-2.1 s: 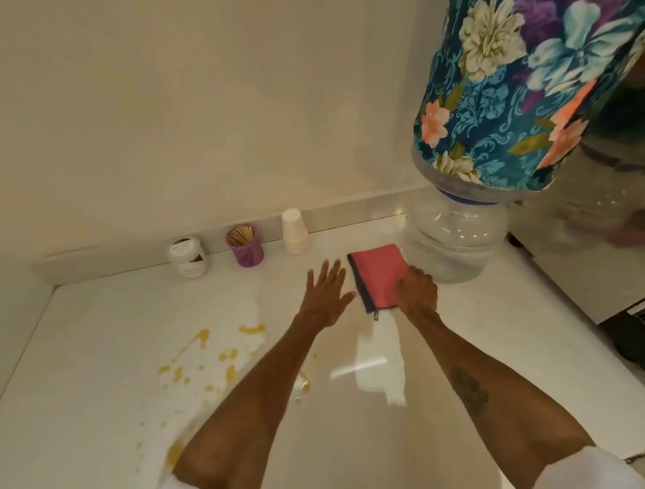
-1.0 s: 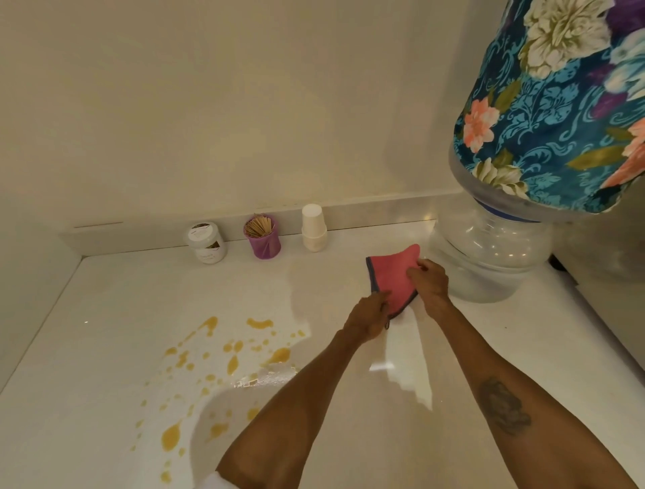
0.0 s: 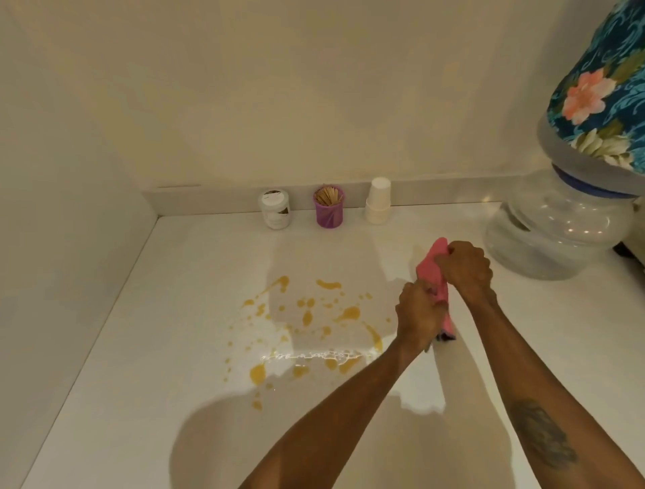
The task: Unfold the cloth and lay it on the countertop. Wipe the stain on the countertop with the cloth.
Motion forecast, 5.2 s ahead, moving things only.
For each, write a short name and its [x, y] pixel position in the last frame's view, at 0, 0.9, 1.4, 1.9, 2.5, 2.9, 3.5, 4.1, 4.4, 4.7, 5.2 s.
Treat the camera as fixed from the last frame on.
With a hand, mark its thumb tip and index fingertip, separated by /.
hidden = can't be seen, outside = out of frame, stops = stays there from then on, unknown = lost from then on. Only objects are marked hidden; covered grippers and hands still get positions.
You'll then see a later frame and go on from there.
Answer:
pink cloth with dark trim: [435, 285] [374, 322] [363, 287] [349, 293] [304, 335] [247, 349] [241, 387] [236, 405] [346, 402] [364, 322] [417, 365]
left hand: [441, 301]/[436, 297] [193, 332]/[179, 316] [186, 332]/[176, 315] [182, 335]/[174, 315] [182, 336]/[175, 315] [181, 335]/[176, 315] [181, 336]/[176, 316] [180, 339]/[174, 320] [183, 338]/[177, 319] stops
right hand: [439, 250]/[440, 265] [376, 293]/[370, 296] [337, 285]/[349, 260] [331, 292]/[334, 267] [286, 347]/[275, 325] [225, 358]/[220, 334] [215, 399]/[212, 375] [205, 433]/[204, 398] [329, 398]/[322, 369] [338, 321]/[344, 298] [390, 354]/[391, 328]

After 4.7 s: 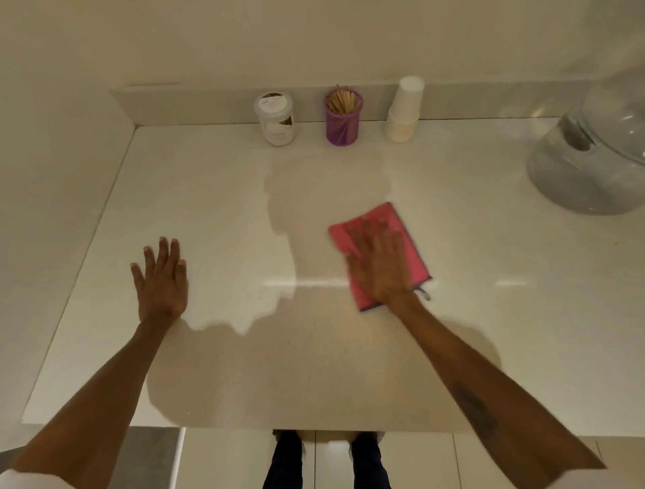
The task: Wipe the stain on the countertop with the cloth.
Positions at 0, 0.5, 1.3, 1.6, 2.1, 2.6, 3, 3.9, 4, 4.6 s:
pink cloth with dark trim: [380, 255] [436, 303] [446, 278] [413, 206] [290, 195] [291, 312] [400, 225] [408, 248] [393, 236] [386, 231]
left hand: [177, 264]/[168, 244] [178, 265]/[171, 244] [200, 262]/[196, 238] [197, 259]/[193, 236] [190, 258]/[185, 234] [187, 260]/[182, 237] [188, 258]/[184, 236] [195, 256]/[188, 240] [202, 253]/[194, 236] [278, 221]/[278, 208]
right hand: [350, 253]/[357, 228] [408, 291]/[409, 263] [418, 267]/[427, 243] [386, 199]/[402, 179] [260, 203]/[265, 178] [266, 322]/[258, 297] [371, 221]/[382, 200] [384, 238]/[389, 214] [371, 226]/[376, 204] [373, 212]/[364, 204]

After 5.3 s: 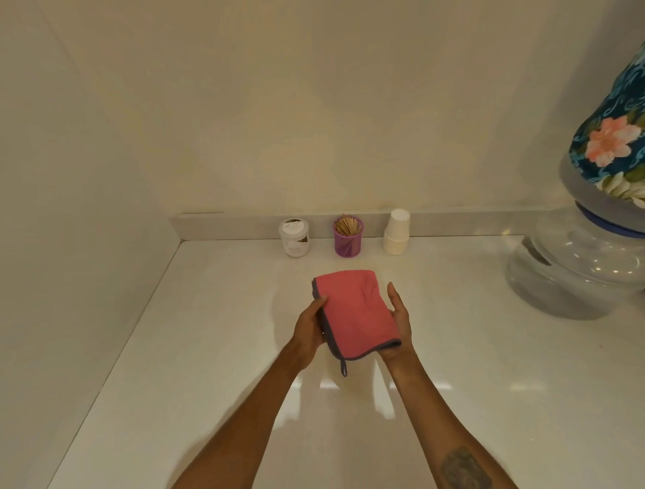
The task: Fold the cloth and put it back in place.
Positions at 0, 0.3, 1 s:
pink cloth with dark trim: [356, 314] [375, 311] [481, 298]
left hand: [326, 298]/[333, 300] [351, 296]/[352, 291] [462, 283]/[453, 282]
right hand: [382, 286]/[354, 293] [388, 298]/[379, 297] [503, 290]/[497, 275]

